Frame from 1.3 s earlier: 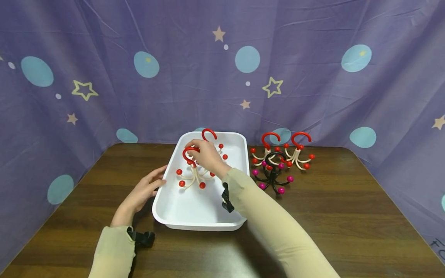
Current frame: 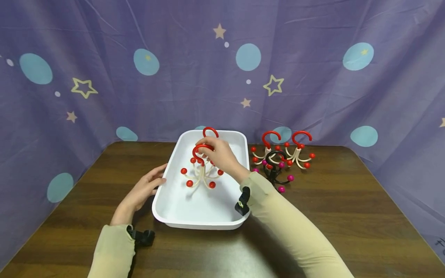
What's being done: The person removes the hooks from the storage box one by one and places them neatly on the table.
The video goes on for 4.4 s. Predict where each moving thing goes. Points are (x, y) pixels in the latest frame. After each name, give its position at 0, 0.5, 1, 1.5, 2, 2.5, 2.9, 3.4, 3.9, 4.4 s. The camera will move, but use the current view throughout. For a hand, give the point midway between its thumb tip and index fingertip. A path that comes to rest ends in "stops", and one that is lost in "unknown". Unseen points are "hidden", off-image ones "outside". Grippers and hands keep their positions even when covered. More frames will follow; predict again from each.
cream multi-arm hook with red top and red ball tips: (203, 168) (210, 168) (218, 170) (226, 173) (232, 174) (240, 176) (248, 179) (260, 185) (269, 189) (278, 193)
right hand: (192, 147) (198, 147) (207, 148) (217, 151) (228, 150) (240, 150) (249, 154) (260, 160) (268, 164) (274, 170)

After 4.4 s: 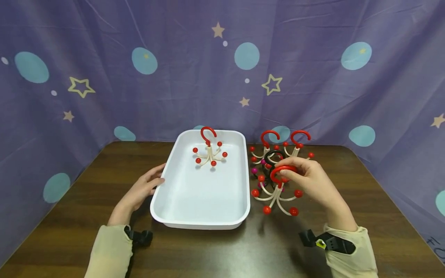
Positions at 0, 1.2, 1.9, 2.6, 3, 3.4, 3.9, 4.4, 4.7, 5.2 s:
right hand: (273, 169) (271, 177) (268, 176) (251, 170) (231, 162) (218, 149) (208, 139) (212, 134) (211, 131) (206, 131)

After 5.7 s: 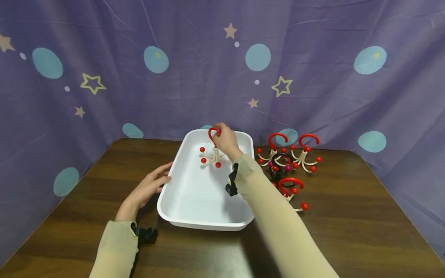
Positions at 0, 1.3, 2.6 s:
cream multi-arm hook with red top and red ball tips: (216, 151) (217, 156) (236, 140)
right hand: (210, 130) (206, 135) (223, 113)

